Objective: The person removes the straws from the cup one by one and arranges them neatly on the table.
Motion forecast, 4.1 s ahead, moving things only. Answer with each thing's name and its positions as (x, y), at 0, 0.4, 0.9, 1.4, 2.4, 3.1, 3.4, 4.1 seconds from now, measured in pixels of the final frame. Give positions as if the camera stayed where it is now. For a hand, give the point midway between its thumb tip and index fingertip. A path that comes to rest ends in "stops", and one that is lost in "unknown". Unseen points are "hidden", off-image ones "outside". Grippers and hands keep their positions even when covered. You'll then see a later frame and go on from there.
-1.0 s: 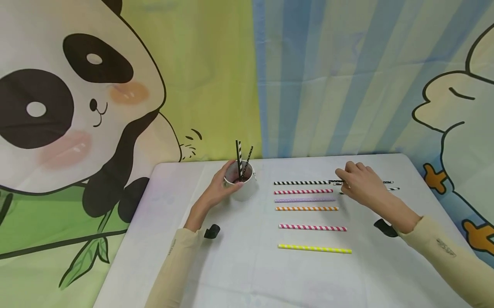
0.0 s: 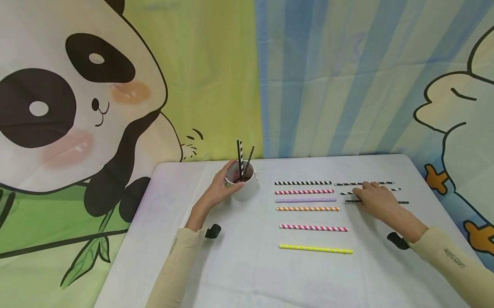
right hand: (358, 201) (357, 202) (347, 197) (317, 176) (278, 163) (261, 162) (254, 161) (247, 161)

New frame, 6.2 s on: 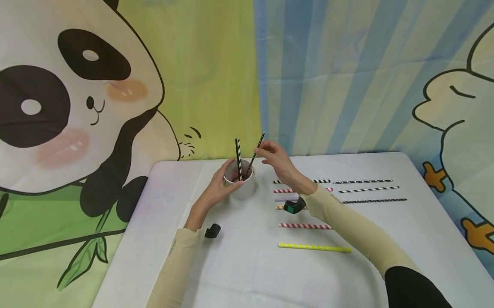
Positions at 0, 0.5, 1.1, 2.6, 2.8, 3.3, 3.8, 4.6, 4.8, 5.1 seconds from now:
black straw with fine white pattern: (254, 157) (259, 150) (267, 143) (299, 171) (301, 174) (308, 179) (320, 184) (343, 197) (352, 200) (369, 208)
right hand: (255, 150) (261, 143) (270, 134) (286, 169) (287, 173) (294, 178) (305, 182) (327, 196) (334, 200) (347, 203)

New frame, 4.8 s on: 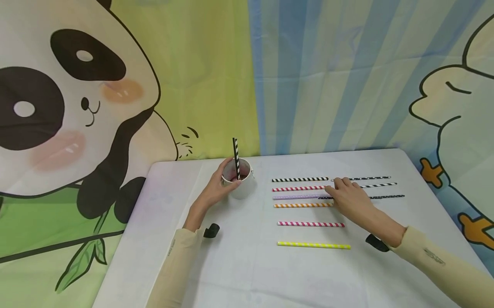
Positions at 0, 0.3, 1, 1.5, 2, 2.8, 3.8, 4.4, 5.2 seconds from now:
black straw with fine white pattern: (350, 198) (367, 205) (376, 208) stops
right hand: (332, 197) (345, 201) (357, 205) (356, 205) (357, 205) (357, 206) (330, 178) (306, 169) (276, 160)

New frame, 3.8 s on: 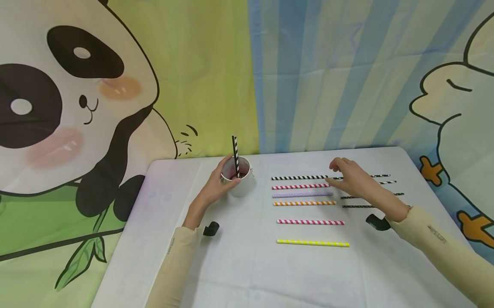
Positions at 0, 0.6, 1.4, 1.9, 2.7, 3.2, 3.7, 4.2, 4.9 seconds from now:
black and white striped straw: (237, 157) (237, 157) (237, 157) (237, 157) (237, 157) (237, 157) (236, 156) (240, 157) (245, 150)
right hand: (329, 176) (306, 168) (275, 158) (256, 155) (236, 156) (234, 156) (234, 156) (238, 154) (244, 144)

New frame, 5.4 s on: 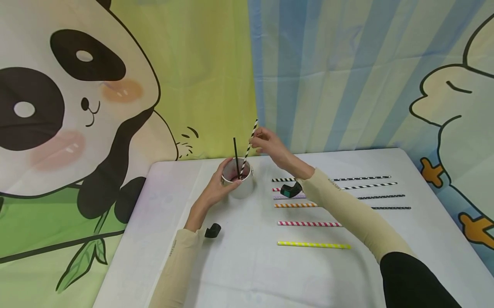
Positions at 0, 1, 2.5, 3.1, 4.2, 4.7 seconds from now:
black and white striped straw: (249, 146) (275, 141) (327, 178) (342, 189) (377, 216) (381, 225)
right hand: (250, 139) (273, 137) (313, 181) (329, 190) (360, 218) (365, 225)

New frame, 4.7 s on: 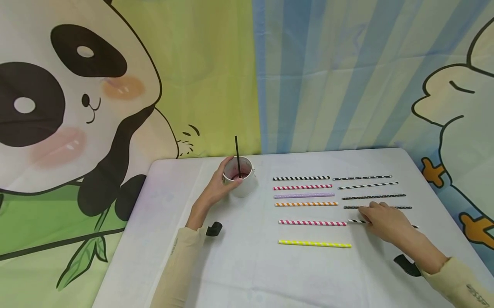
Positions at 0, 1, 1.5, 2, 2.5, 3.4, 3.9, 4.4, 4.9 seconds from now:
right hand: (366, 224) (369, 227) (370, 228) (369, 224) (362, 217) (330, 190) (302, 179) (274, 167) (256, 159)

